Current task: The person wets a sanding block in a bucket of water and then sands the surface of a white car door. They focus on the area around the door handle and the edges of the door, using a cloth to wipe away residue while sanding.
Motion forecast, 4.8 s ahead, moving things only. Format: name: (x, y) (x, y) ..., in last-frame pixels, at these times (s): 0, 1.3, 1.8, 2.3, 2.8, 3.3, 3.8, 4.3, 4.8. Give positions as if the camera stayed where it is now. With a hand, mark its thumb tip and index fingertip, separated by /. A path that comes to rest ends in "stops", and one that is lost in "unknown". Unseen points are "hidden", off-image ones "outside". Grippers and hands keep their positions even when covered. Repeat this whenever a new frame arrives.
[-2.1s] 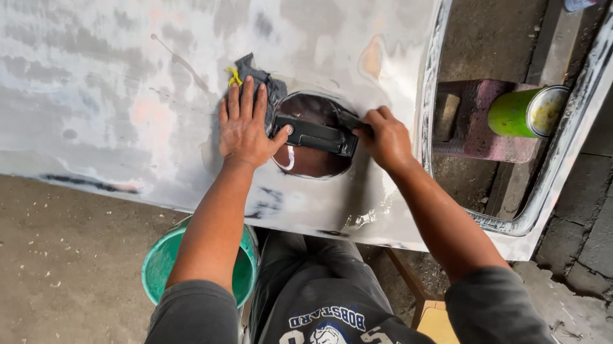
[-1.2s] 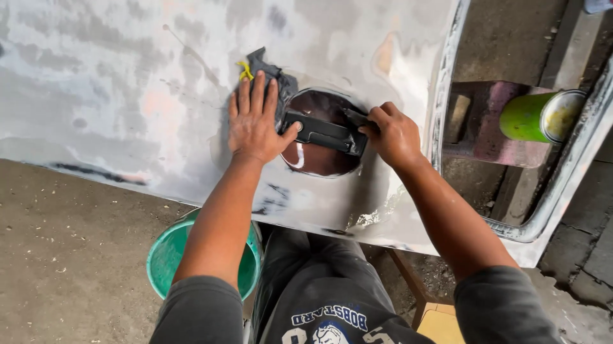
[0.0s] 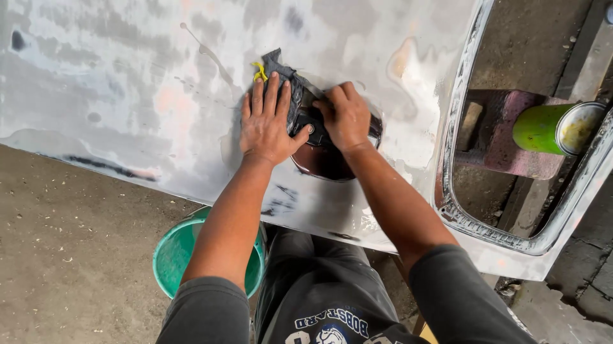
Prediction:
gray and yellow cloth: (280, 79) (353, 116) (381, 116) (320, 106) (326, 102) (330, 118) (367, 135) (405, 108) (406, 105)
dark sandpaper sanding block: (316, 97) (405, 131) (412, 135) (347, 119) (317, 128) (302, 115) (290, 102) (326, 114) (335, 115)
left hand: (307, 128)/(285, 82) (363, 159)/(358, 124) (395, 171)/(384, 133) (351, 135)/(339, 113) (318, 128)/(307, 117) (311, 128)/(303, 120) (290, 124)/(290, 106) (311, 127)/(319, 119) (322, 127)/(330, 119)
right hand: (321, 104)/(332, 100) (402, 134)/(416, 141) (414, 136)/(420, 142) (353, 127)/(359, 126) (325, 136)/(324, 127) (310, 151)/(323, 126) (384, 145)/(380, 127) (392, 126)/(413, 109) (385, 128)/(402, 103)

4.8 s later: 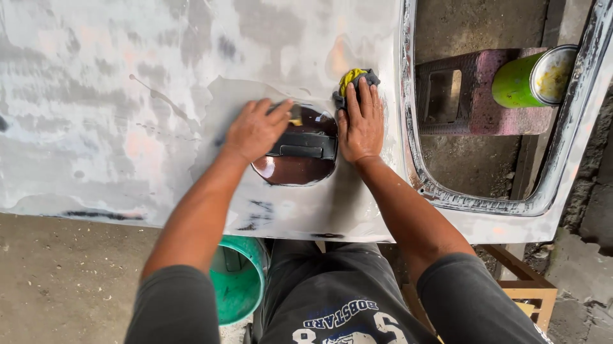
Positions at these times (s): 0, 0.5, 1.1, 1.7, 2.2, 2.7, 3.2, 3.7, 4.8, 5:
dark sandpaper sanding block: (288, 114) (306, 116) (313, 116) (281, 115) (286, 114) (316, 116) (321, 113) (305, 114) (265, 111) (314, 95)
left hand: (278, 129)/(284, 118) (296, 129)/(299, 120) (301, 128)/(306, 120) (272, 127)/(276, 121) (278, 125)/(283, 119) (305, 125)/(310, 118) (310, 125)/(314, 119) (295, 124)/(301, 116) (257, 124)/(264, 111) (300, 115)/(307, 96)

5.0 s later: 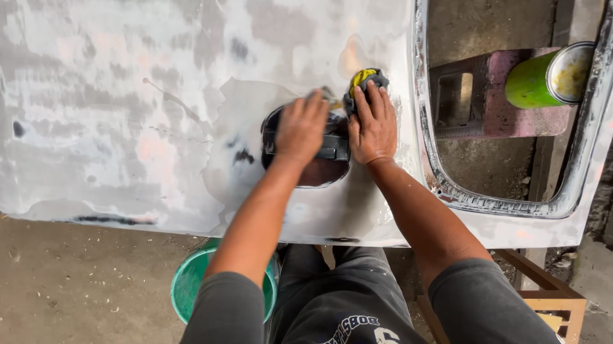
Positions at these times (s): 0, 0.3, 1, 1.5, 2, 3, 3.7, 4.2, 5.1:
gray and yellow cloth: (366, 86) (369, 86) (366, 86) (366, 86) (378, 86) (381, 87) (381, 85) (379, 87) (256, 74)
dark sandpaper sanding block: (326, 98) (262, 96) (339, 103) (334, 97) (300, 84) (273, 84) (348, 98) (329, 96) (229, 114)
left hand: (312, 119)/(319, 100) (273, 113)/(265, 98) (333, 128)/(338, 106) (330, 123)/(336, 100) (298, 110)/(298, 87) (283, 111)/(271, 85) (337, 124)/(339, 100) (324, 121)/(326, 99) (246, 134)/(231, 118)
right hand: (353, 121)/(356, 89) (353, 119)/(358, 88) (354, 120)/(358, 89) (356, 119)/(361, 87) (361, 112)/(378, 83) (359, 113)/(377, 85) (360, 114)/(375, 87) (359, 113)/(376, 86) (265, 120)/(252, 84)

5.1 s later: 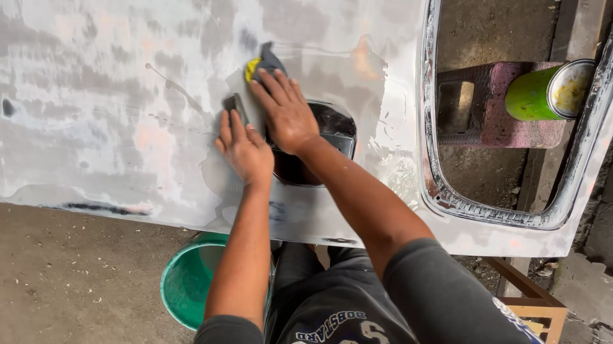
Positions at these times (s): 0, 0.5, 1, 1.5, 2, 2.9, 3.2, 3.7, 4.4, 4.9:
gray and yellow cloth: (265, 69) (394, 103) (398, 103) stops
dark sandpaper sanding block: (235, 108) (328, 89) (372, 126) (359, 116) (323, 79) (348, 92) (307, 78) (290, 81) (366, 117) (322, 115)
left hand: (251, 129)/(236, 112) (328, 118)/(327, 92) (353, 139)/(360, 118) (341, 137)/(351, 117) (324, 111)/(330, 88) (341, 119)/(344, 94) (318, 105)/(318, 82) (300, 108)/(291, 82) (348, 138)/(364, 120) (306, 134)/(323, 117)
right hand: (271, 115)/(260, 78) (383, 135)/(391, 111) stops

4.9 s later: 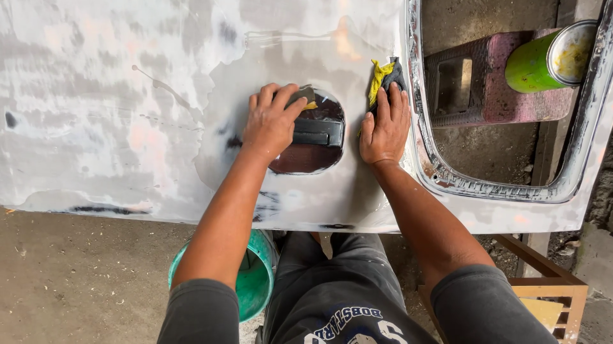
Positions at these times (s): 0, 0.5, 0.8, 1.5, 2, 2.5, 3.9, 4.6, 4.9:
gray and yellow cloth: (385, 81) (386, 83) (387, 83) (373, 94) (368, 132) (387, 113) (382, 113) (357, 121) (354, 121)
dark sandpaper sanding block: (304, 98) (280, 100) (310, 106) (306, 156) (330, 150) (336, 150) (316, 157) (315, 150) (328, 150)
left hand: (289, 120)/(304, 100) (265, 114)/(279, 105) (299, 112)/(305, 111) (311, 175)/(308, 156) (313, 171)/(313, 149) (329, 171)/(327, 148) (313, 192)/(319, 161) (316, 180)/(319, 153) (330, 174)/(331, 150)
right hand: (368, 117)/(382, 90) (368, 118)/(381, 92) (367, 118)/(380, 91) (363, 134)/(371, 105) (370, 147)/(373, 130) (353, 142)/(374, 117) (354, 148)/(371, 118) (342, 165)/(350, 134) (341, 163)/(348, 132)

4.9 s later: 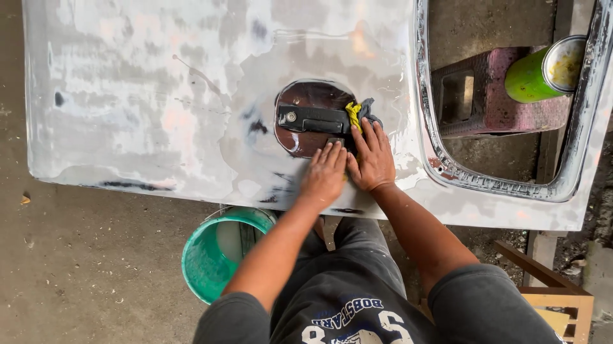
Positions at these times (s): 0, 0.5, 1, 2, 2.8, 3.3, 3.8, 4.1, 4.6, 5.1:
gray and yellow cloth: (361, 115) (366, 113) (363, 115) (364, 115) (365, 115) (366, 115) (365, 116) (374, 115) (383, 111) (381, 115)
dark sandpaper sanding block: (335, 145) (305, 138) (297, 138) (334, 147) (312, 146) (296, 140) (305, 142) (311, 138) (305, 137) (327, 145)
left hand: (336, 167)/(338, 146) (305, 159)/(313, 139) (300, 162)/(303, 142) (340, 172)/(340, 152) (319, 170)/(318, 151) (294, 161)/(303, 138) (311, 162)/(311, 142) (313, 162)/(315, 142) (313, 158)/(313, 140) (330, 166)/(331, 146)
right hand: (348, 154)/(355, 125) (353, 155)/(358, 125) (354, 154)/(359, 126) (353, 154)/(359, 125) (354, 154)/(360, 126) (354, 155)/(360, 127) (355, 156)/(360, 127) (361, 149)/(373, 121) stops

